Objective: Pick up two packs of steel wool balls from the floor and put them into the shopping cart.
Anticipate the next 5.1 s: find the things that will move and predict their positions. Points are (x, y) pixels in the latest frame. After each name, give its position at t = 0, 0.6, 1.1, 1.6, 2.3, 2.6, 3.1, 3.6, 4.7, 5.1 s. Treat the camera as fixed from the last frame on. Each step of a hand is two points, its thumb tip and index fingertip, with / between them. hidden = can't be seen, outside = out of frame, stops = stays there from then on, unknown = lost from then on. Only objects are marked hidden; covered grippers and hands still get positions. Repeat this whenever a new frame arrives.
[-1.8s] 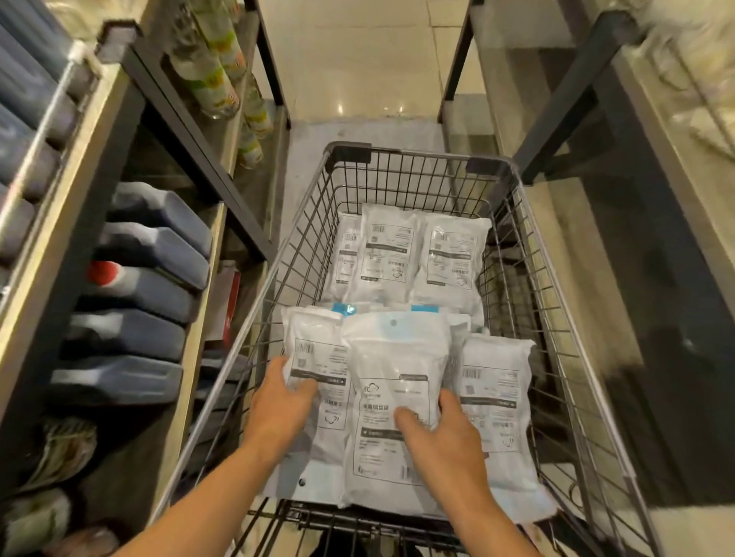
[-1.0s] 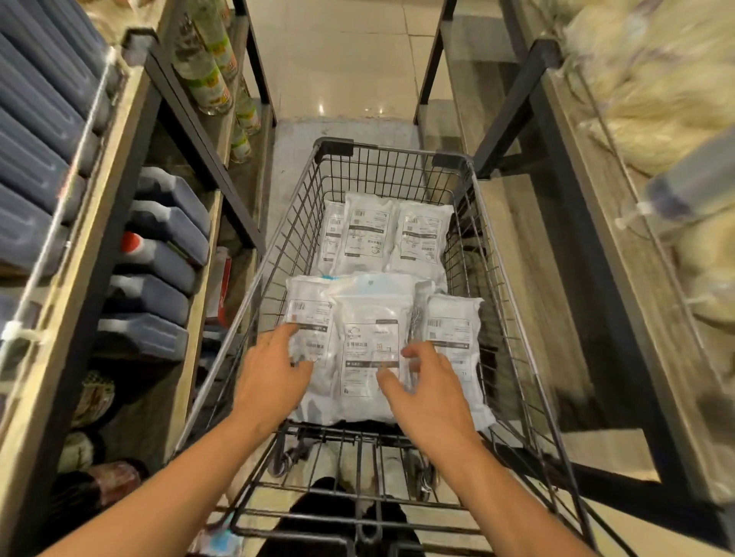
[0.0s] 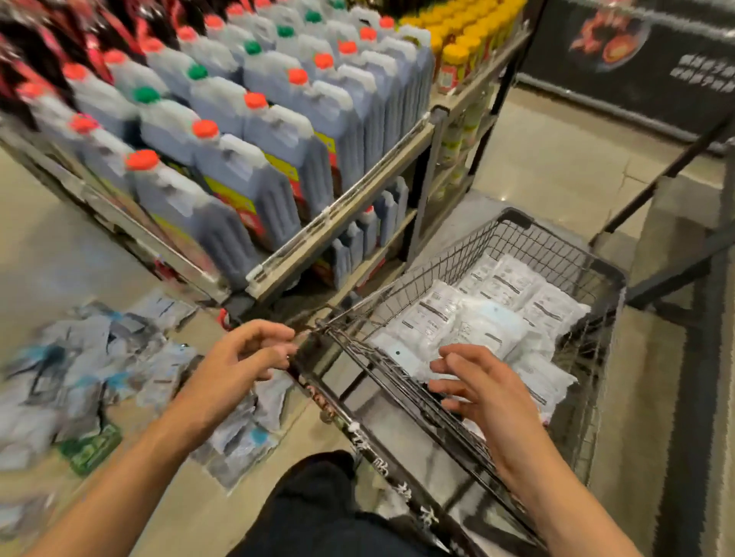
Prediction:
blue-label steel wool pack: hidden (72, 409) (72, 409) (72, 409) (72, 409) (72, 409) (71, 409) (71, 409) outside outside
left hand: (282, 354)/(295, 341) outside outside outside outside outside (7, 510)/outside (16, 504)/(4, 536) outside outside
right hand: (450, 360)/(441, 355) (59, 484)/(52, 492) outside outside outside outside (63, 421)/(91, 416) (64, 419)/(77, 420) outside outside

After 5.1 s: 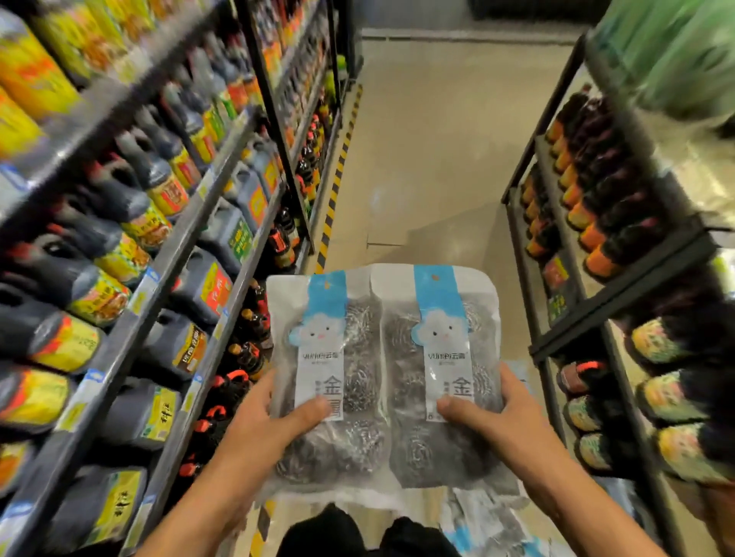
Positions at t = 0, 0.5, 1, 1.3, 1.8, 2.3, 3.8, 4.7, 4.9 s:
blue-label steel wool pack: (325, 385) (423, 324) (573, 415) outside hidden hidden hidden outside outside
blue-label steel wool pack: (442, 377) (526, 380) outside outside hidden hidden hidden hidden hidden
left hand: (339, 400)/(321, 363) (420, 337)/(411, 303) (570, 447)/(573, 394) outside unknown
right hand: (440, 408)/(456, 367) (509, 405)/(549, 382) outside outside unknown

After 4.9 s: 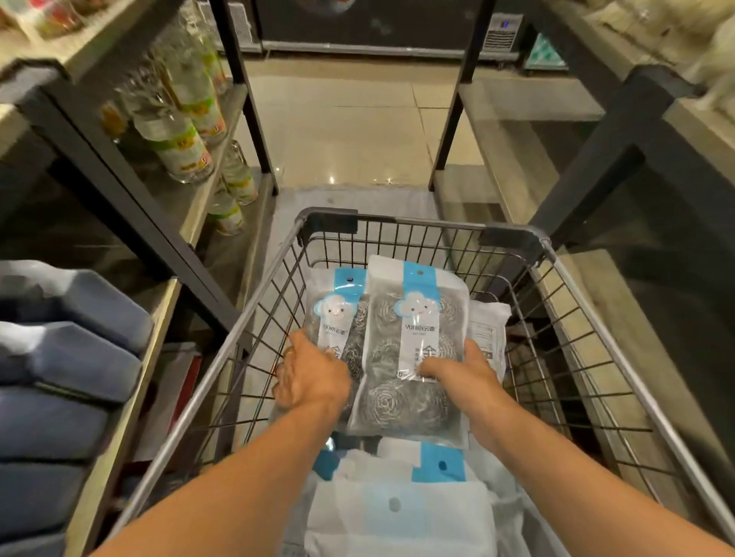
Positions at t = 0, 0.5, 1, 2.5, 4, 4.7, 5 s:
blue-label steel wool pack: (335, 335) (338, 338) (332, 354) (332, 354) hidden hidden hidden
left hand: (327, 352)/(313, 340) (331, 359)/(298, 332) (308, 438)/(305, 397) unknown
right hand: (422, 372)/(439, 346) (417, 377)/(452, 362) (450, 462)/(454, 434) unknown

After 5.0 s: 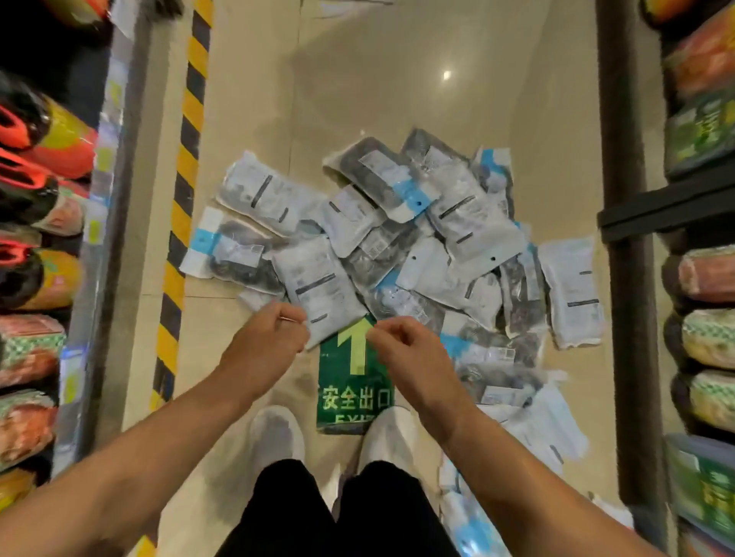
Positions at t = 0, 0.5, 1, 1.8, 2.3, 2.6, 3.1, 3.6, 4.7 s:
white steel wool pack: (318, 287) (314, 287) (319, 299) (293, 368) hidden hidden hidden hidden hidden
blue-label steel wool pack: (404, 304) (404, 318) (397, 322) (435, 332) hidden hidden hidden hidden hidden
left hand: (311, 327)/(310, 317) (326, 301)/(288, 291) (329, 302)/(282, 292) (279, 373)/(273, 330) unknown
right hand: (370, 331)/(370, 333) (401, 311)/(423, 315) (390, 316)/(420, 322) (421, 351)/(470, 336) unknown

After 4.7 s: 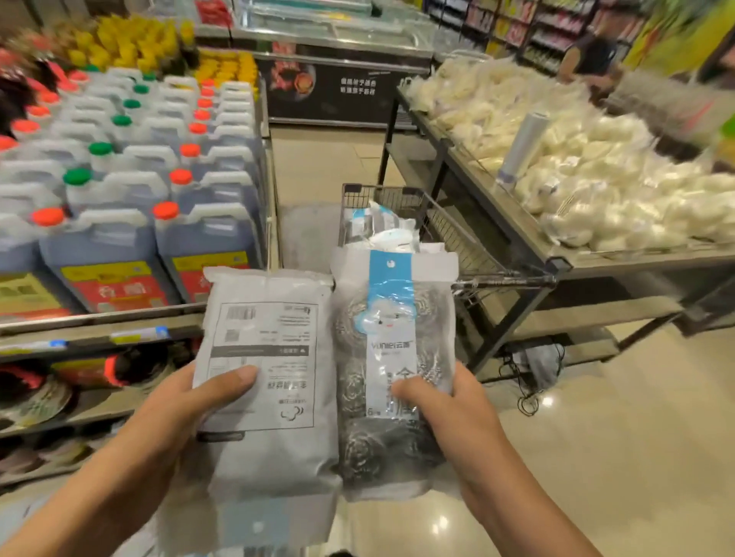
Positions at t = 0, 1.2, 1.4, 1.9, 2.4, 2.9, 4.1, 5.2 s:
white steel wool pack: (262, 402) (390, 189) (389, 183) (378, 198) (365, 220) (361, 223) stops
blue-label steel wool pack: (394, 370) (446, 161) (437, 161) (415, 184) (395, 202) (390, 212) stops
left hand: (254, 376)/(276, 353) (388, 178)/(385, 178) (386, 171)/(385, 171) (380, 187)/(368, 193) (359, 211)/(356, 210) (354, 224)/(344, 215) (369, 214)/(364, 212) (386, 239)/(385, 238)
right hand: (392, 391)/(400, 363) (440, 185)/(439, 181) (435, 185)/(435, 179) (418, 199)/(419, 196) (396, 213)/(397, 212) (393, 224)/(392, 224) (409, 200)/(412, 205) (429, 210)/(426, 213)

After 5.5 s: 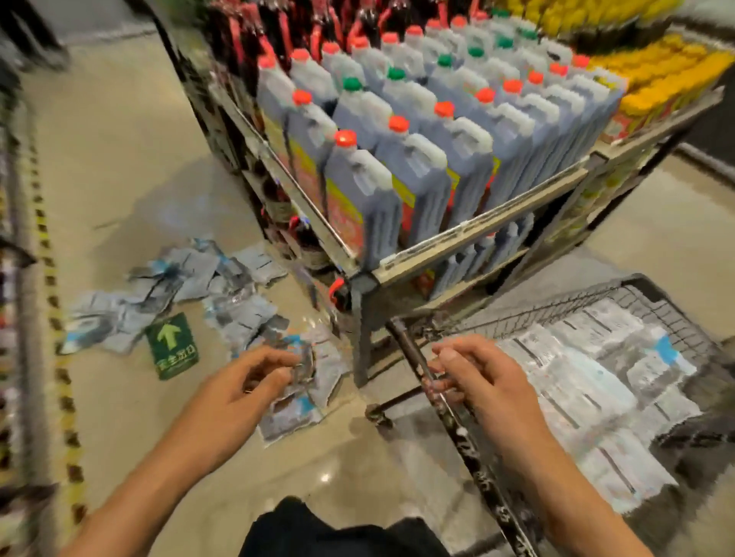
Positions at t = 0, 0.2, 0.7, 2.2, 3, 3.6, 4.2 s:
white steel wool pack: hidden hidden (133, 289) (133, 289) (137, 287) (120, 288) outside
blue-label steel wool pack: hidden hidden (158, 292) (158, 292) (160, 298) (151, 283) (40, 179)
left hand: (285, 375)/(301, 368) (130, 413)/(146, 406) outside (39, 270)/(43, 267) (144, 281)/(136, 285) (124, 288)/(119, 287) outside
right hand: (445, 353)/(435, 352) (290, 361)/(280, 364) outside (77, 252)/(78, 255) (153, 287)/(177, 302) (144, 292)/(147, 293) (37, 187)/(51, 183)

